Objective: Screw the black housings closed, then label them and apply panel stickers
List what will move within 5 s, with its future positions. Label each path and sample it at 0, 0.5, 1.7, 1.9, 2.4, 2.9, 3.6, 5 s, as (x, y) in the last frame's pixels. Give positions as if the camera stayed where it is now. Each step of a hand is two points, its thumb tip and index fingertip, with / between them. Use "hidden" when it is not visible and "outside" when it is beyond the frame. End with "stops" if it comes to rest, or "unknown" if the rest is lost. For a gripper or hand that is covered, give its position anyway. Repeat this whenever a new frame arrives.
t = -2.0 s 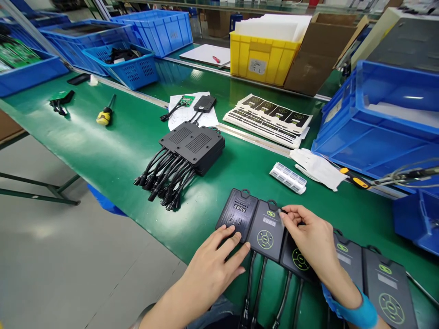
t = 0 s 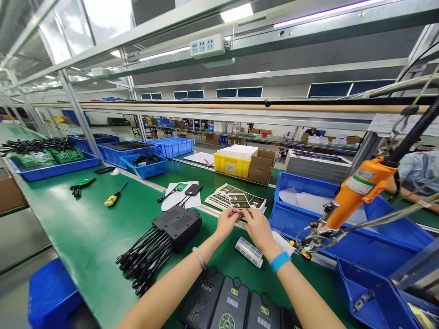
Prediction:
black housing with cables: (204, 298) (204, 298) (209, 303) (210, 304) (210, 305) (211, 306) stops
sheet of panel stickers: (237, 203) (243, 208) (232, 211) stops
black and green panel sticker: hidden (249, 217) (196, 294) (197, 294) (196, 292) (195, 290) (196, 290) (199, 293)
left hand: (241, 211)/(241, 212) (235, 209)/(237, 212) outside/(180, 319) outside/(180, 318) outside/(181, 317) outside/(184, 316) outside/(185, 313) outside/(186, 314)
right hand: (248, 220)/(243, 214) (243, 225)/(239, 222) (216, 270)/(222, 274) (217, 272)/(223, 275) (218, 273)/(224, 276) (216, 272)/(222, 275) (215, 272)/(221, 276) (217, 277)/(220, 281)

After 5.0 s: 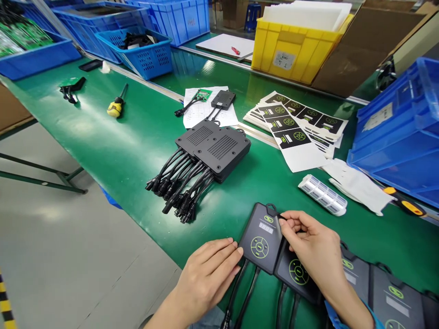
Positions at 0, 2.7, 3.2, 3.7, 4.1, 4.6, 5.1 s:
black housing with cables: (262, 238) hidden hidden (290, 263) (276, 252) (273, 232) (278, 249)
white cloth glove: (357, 186) (357, 186) (357, 186) (357, 186) (351, 274) (258, 233) (318, 264)

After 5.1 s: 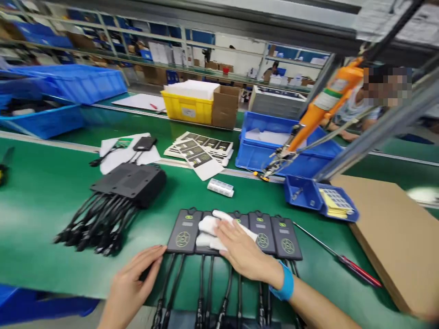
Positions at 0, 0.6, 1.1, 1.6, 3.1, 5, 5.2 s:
black housing with cables: (185, 231) (187, 232) (189, 221) (195, 232) (190, 234) (256, 230) (261, 234)
black housing with cables: (207, 233) (207, 233) (207, 233) (207, 233) (207, 233) (254, 240) (257, 246)
black housing with cables: (237, 228) (237, 228) (237, 228) (237, 228) (252, 239) (255, 249) (257, 257)
black housing with cables: (262, 233) (262, 233) (262, 233) (262, 233) (259, 236) (259, 259) (262, 267)
black housing with cables: (286, 238) (286, 238) (286, 238) (286, 238) (268, 233) (266, 268) (269, 275)
white cloth glove: (223, 232) (266, 237) (192, 237) (327, 240) (344, 212) stops
left hand: (161, 259)/(168, 251) (182, 255)/(175, 227) (180, 254)/(148, 229) (198, 244)/(198, 217) (263, 278)/(256, 200) (244, 278)/(254, 225) (242, 278)/(259, 224)
right hand: (221, 262)/(210, 237) (266, 253)/(258, 230) (185, 266)/(177, 238) (348, 244)/(328, 234) (264, 251)/(263, 226) (285, 278)/(279, 262) (275, 280)/(280, 233)

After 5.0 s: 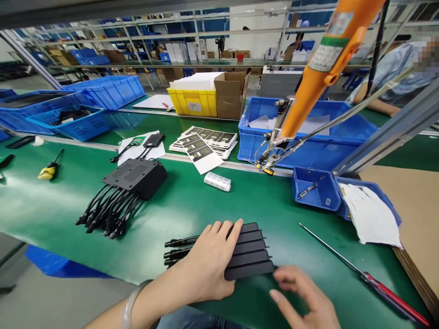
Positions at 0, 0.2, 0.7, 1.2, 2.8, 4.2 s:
black housing with cables: (240, 228) (243, 234) (244, 234) (244, 233) (231, 268) hidden
black housing with cables: (244, 238) (244, 245) (244, 248) (245, 248) (245, 242) hidden
black housing with cables: (246, 248) (244, 257) (245, 262) (246, 261) (255, 233) hidden
black housing with cables: (248, 259) (246, 268) (245, 274) (247, 272) (269, 236) hidden
black housing with cables: (250, 271) (248, 280) (246, 283) (248, 281) (286, 244) hidden
left hand: (226, 277)/(243, 222) (223, 276)/(243, 222) (235, 265)/(240, 227) (238, 263)/(243, 227) (227, 270)/(248, 224) outside
right hand: (275, 285)/(273, 265) (266, 284)/(275, 233) (249, 280)/(261, 232) (250, 280)/(261, 232) outside/(364, 261) unknown

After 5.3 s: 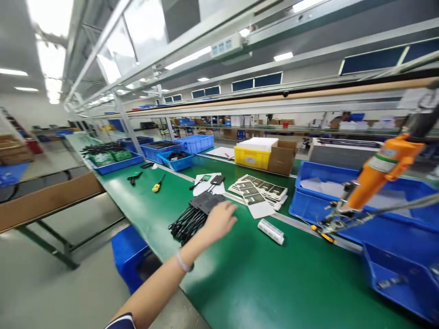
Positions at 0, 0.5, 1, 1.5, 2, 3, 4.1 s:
stack of unlabelled black housings: (214, 205) (214, 208) (217, 213) (258, 269) (283, 294) (316, 279) (321, 282)
orange electric screwdriver: (379, 172) (379, 172) (379, 172) (379, 172) (379, 172) (384, 167) (422, 167)
left hand: (237, 221)/(240, 212) (202, 206)/(191, 221) unknown

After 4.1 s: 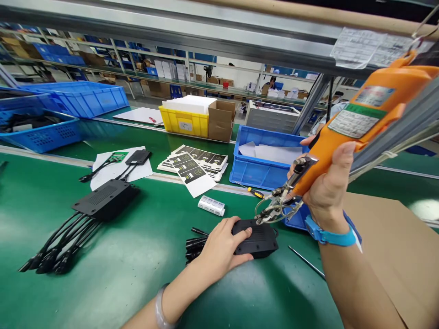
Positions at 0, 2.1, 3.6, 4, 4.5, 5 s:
orange electric screwdriver: (350, 128) hidden (342, 125) (322, 132) (312, 124) (302, 116)

